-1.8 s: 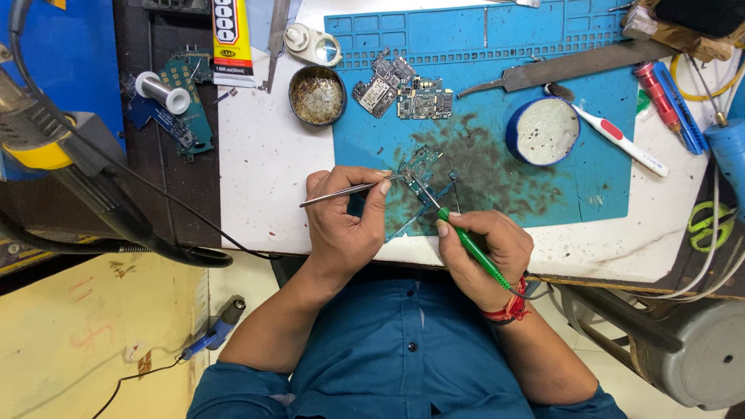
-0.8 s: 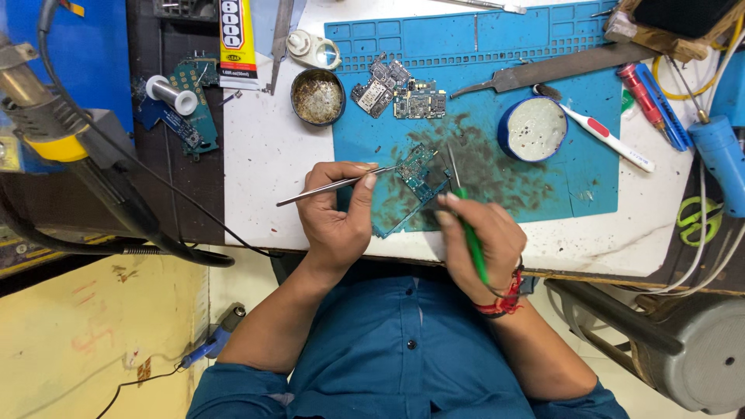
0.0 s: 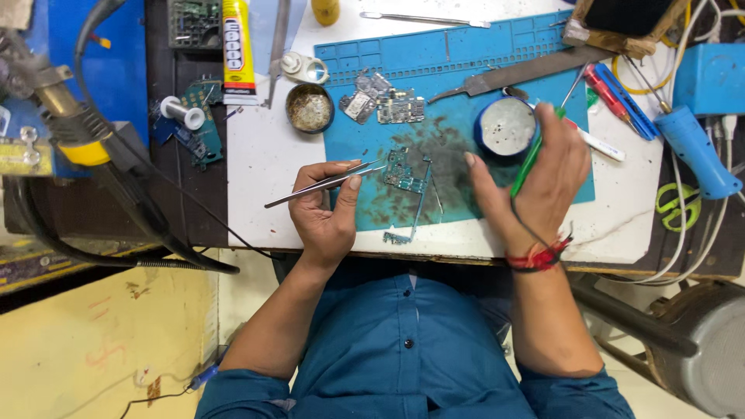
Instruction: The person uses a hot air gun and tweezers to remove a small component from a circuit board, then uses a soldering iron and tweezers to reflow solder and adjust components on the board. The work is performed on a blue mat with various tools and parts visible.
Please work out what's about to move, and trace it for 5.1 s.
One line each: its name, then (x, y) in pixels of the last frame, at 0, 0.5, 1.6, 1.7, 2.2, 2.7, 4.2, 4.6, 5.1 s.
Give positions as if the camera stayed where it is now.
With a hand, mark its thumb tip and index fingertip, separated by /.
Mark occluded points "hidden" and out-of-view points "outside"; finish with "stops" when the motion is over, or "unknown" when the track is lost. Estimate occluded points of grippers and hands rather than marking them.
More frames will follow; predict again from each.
metal tweezers: (324, 186) (359, 200) (360, 211) (359, 211) (354, 203) (347, 198) (345, 189) stops
green soldering iron: (542, 140) (491, 161) (444, 180) (444, 180) (472, 176) (537, 159) (456, 219) stops
round blue tin of white paste: (506, 127) (448, 176) (412, 197) (411, 197) (434, 185) (494, 163) stops
left hand: (356, 178)/(343, 169) (381, 194)/(372, 186) (386, 196)/(382, 192) (386, 196)/(380, 193) (376, 193)/(370, 191) (373, 186)/(367, 186) (372, 178)/(368, 178) stops
right hand: (470, 162)/(534, 117) (427, 197)/(481, 144) (395, 220)/(429, 172) (395, 220)/(429, 172) (412, 208)/(458, 162) (471, 182)/(527, 146) (434, 207)/(441, 203) stops

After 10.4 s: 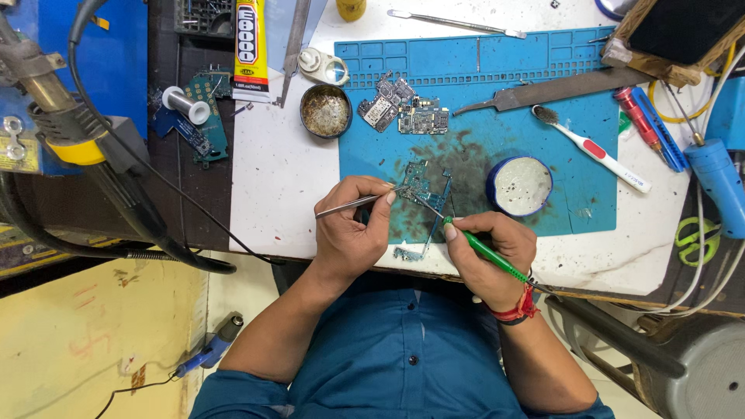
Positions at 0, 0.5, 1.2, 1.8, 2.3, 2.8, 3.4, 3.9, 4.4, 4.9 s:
green soldering iron: (471, 240) (470, 238) (460, 222) (479, 212) (488, 217) (474, 250) (471, 247) stops
right hand: (452, 228)/(459, 225) (451, 229)/(458, 225) (436, 219)/(442, 196) (453, 211)/(462, 187) (471, 226)/(498, 189) (454, 236)/(465, 230) (451, 233)/(461, 228) stops

